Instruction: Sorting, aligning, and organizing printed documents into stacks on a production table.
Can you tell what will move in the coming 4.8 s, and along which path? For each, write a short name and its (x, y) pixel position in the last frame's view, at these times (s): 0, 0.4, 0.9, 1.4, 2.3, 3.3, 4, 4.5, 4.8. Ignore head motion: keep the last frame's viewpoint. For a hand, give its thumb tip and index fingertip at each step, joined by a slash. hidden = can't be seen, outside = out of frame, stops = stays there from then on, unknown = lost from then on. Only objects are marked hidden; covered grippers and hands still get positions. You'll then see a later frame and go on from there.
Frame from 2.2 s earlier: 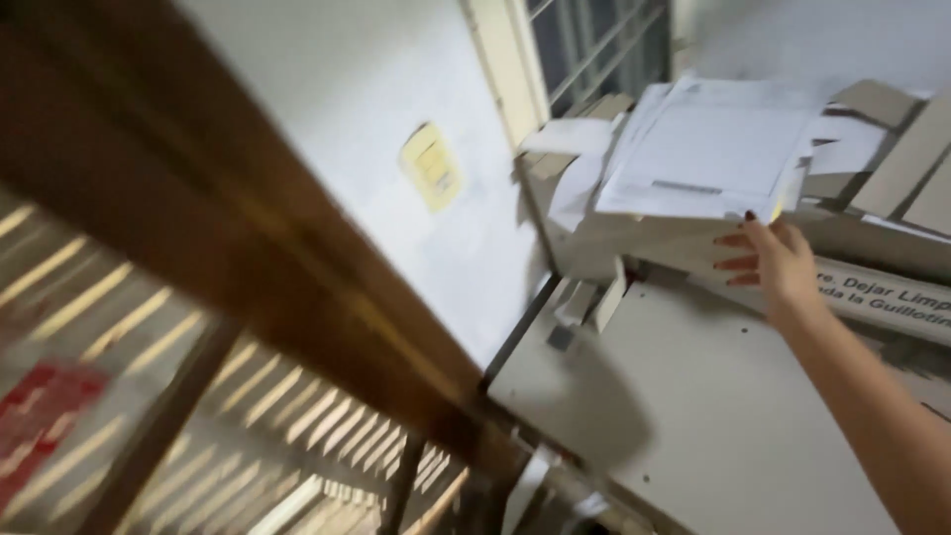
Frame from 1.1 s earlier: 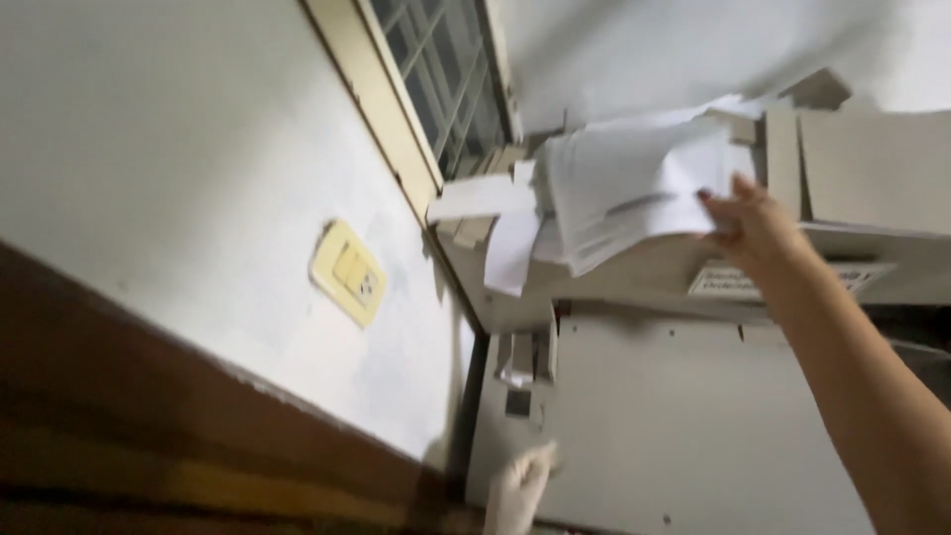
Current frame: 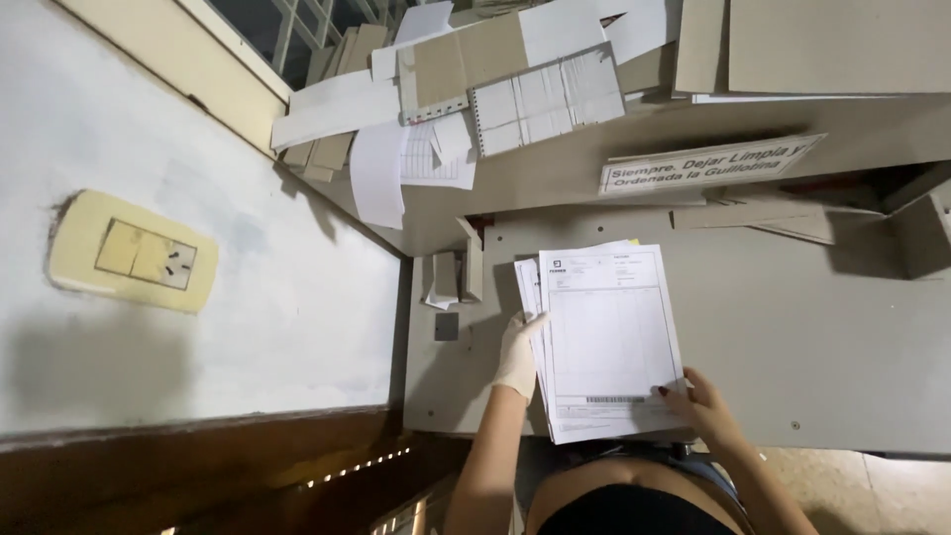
stack of white printed forms: (609, 342) (589, 334) (610, 333) (608, 334) (595, 330) (689, 337) (780, 378) stops
stack of yellow printed forms: hidden (516, 272) (540, 313) (536, 308) (583, 343) stops
left hand: (548, 316)/(534, 316) (544, 326)/(512, 291) (574, 347)/(573, 298) (566, 341)/(559, 298) (559, 343)/(551, 320) (604, 364)/(564, 284) (579, 444)/(575, 389) (726, 491)/(753, 414) (738, 466)/(733, 480)
right hand: (661, 389)/(659, 376) (638, 393)/(641, 389) (635, 390)/(642, 391) (635, 390)/(644, 393) (637, 392)/(641, 390) (743, 345)/(749, 314) (762, 339)/(807, 267) (744, 473)/(758, 416) (749, 502)/(770, 445)

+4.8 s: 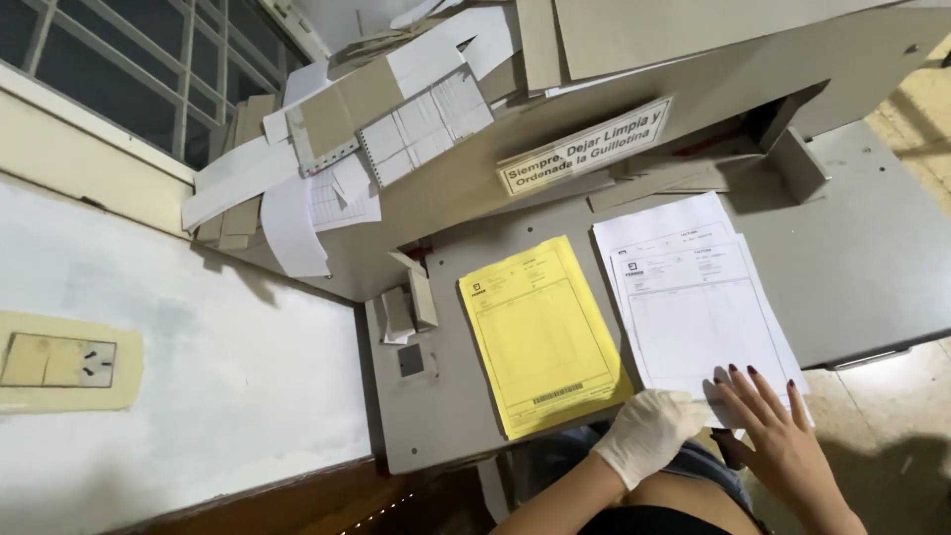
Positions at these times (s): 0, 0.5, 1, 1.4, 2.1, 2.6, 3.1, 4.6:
bundle of interleaved white and yellow forms: (710, 334) (620, 324) (562, 355) (548, 369) (749, 320) (646, 364) (598, 340) (553, 357)
left hand: (695, 409)/(694, 423) (558, 449)/(562, 445) (550, 445)/(558, 422) (570, 448)/(573, 434) (698, 413)/(722, 379) (641, 441)/(644, 427) (527, 429)/(534, 428) (539, 443)/(545, 445)
right hand: (720, 442)/(719, 381) (648, 411)/(609, 386) (593, 442)/(561, 412) (591, 453)/(559, 425) (799, 406)/(758, 374) (674, 459)/(655, 416) (656, 413)/(626, 379) (598, 431)/(579, 417)

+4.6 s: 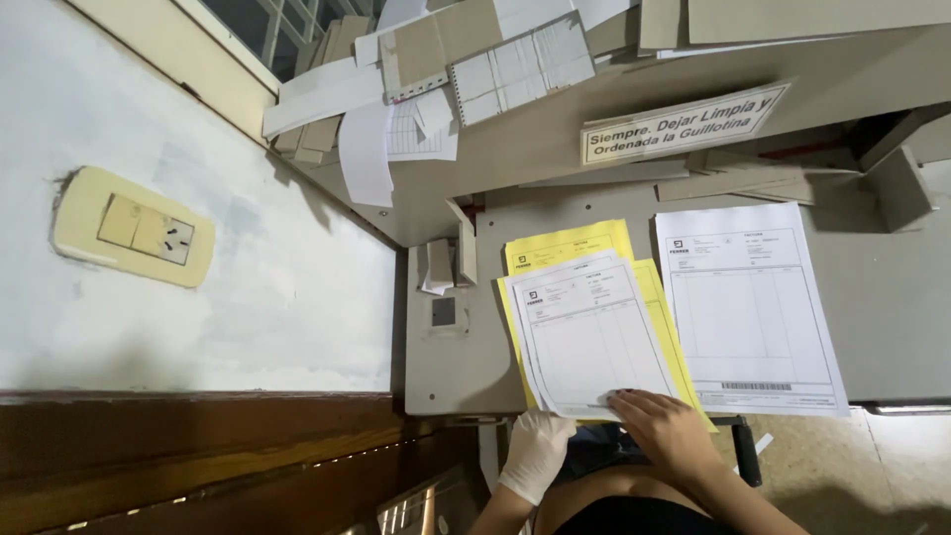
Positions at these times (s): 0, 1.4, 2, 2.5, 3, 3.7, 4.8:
bundle of interleaved white and yellow forms: (591, 339) (561, 368) (684, 377) (794, 386) (825, 373) (897, 389) (898, 356)
yellow printed sheet: hidden hidden hidden hidden (590, 310) (569, 330) (725, 328)
left hand: (560, 419)/(565, 422) (615, 394)/(608, 378) (727, 396)/(737, 376) (742, 457)/(759, 408) (594, 401)/(600, 342) (566, 398)/(561, 390) (788, 429)/(792, 425)

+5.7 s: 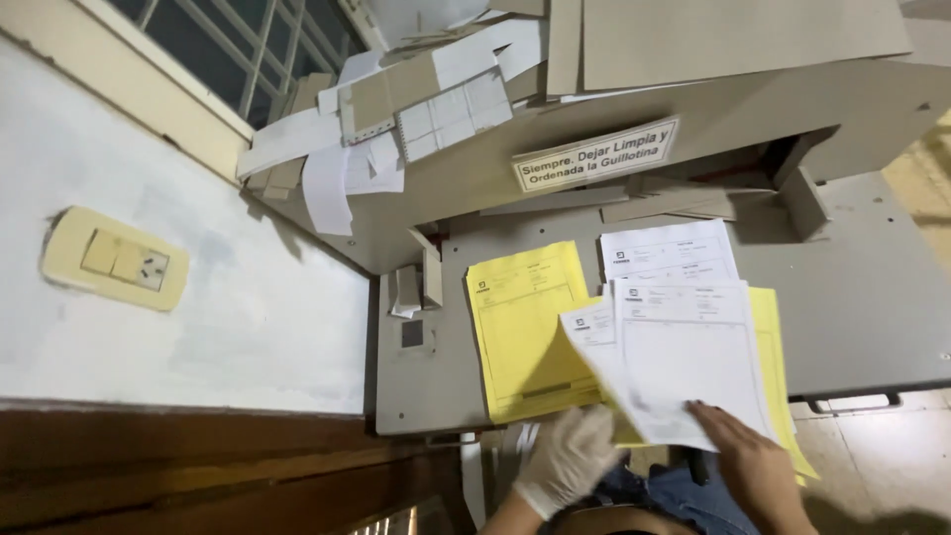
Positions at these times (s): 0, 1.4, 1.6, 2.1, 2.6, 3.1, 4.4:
bundle of interleaved white and yellow forms: (687, 364) (698, 385) (707, 379) (772, 345) (791, 342) (894, 335) (791, 348)
yellow printed sheet: hidden hidden hidden (534, 330) (535, 329) (579, 306) hidden
left hand: (615, 442)/(633, 422) (682, 474)/(669, 446) (627, 448)/(617, 458) (525, 417)/(521, 384) (522, 415)/(529, 384) (606, 381)/(641, 342) (514, 409)/(510, 409)
right hand: (727, 439)/(692, 407) (731, 475)/(686, 431) (743, 464)/(697, 427) (794, 392)/(780, 410) (820, 387)/(801, 398) (928, 417)/(909, 428) (835, 425)/(839, 453)

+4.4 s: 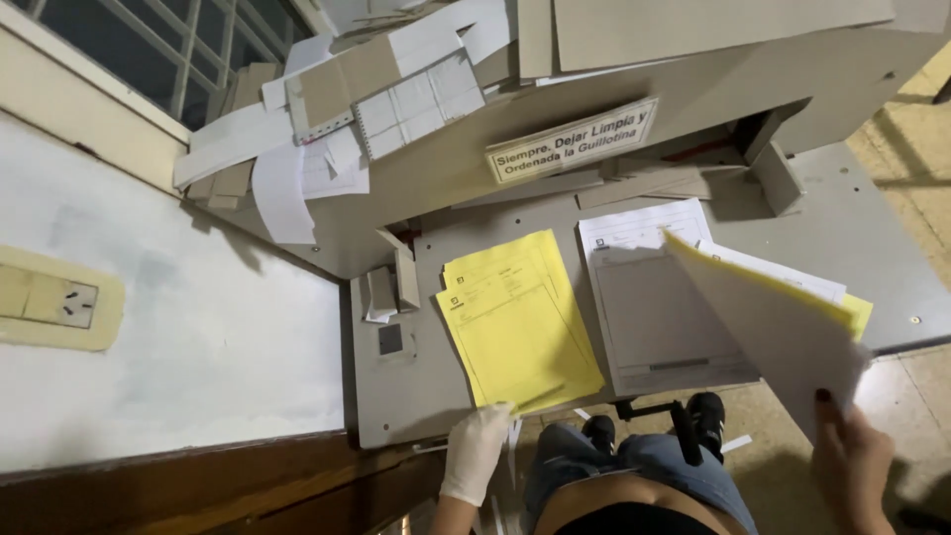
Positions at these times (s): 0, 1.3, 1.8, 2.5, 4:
bundle of interleaved white and yellow forms: (776, 327) (787, 299) (705, 352) (694, 346) (812, 307)
yellow printed sheet: (517, 339) (623, 297) (605, 266) hidden hidden
yellow printed sheet: hidden hidden hidden (515, 326) (649, 307)
left hand: (506, 414)/(502, 414) (649, 387)/(656, 404) (642, 414)/(645, 405) (630, 416)/(648, 418) (662, 389)/(687, 373)
right hand: (823, 401)/(826, 426) (833, 395)/(819, 397) (710, 448)/(677, 405) (710, 423)/(682, 400) (861, 419)/(849, 413)

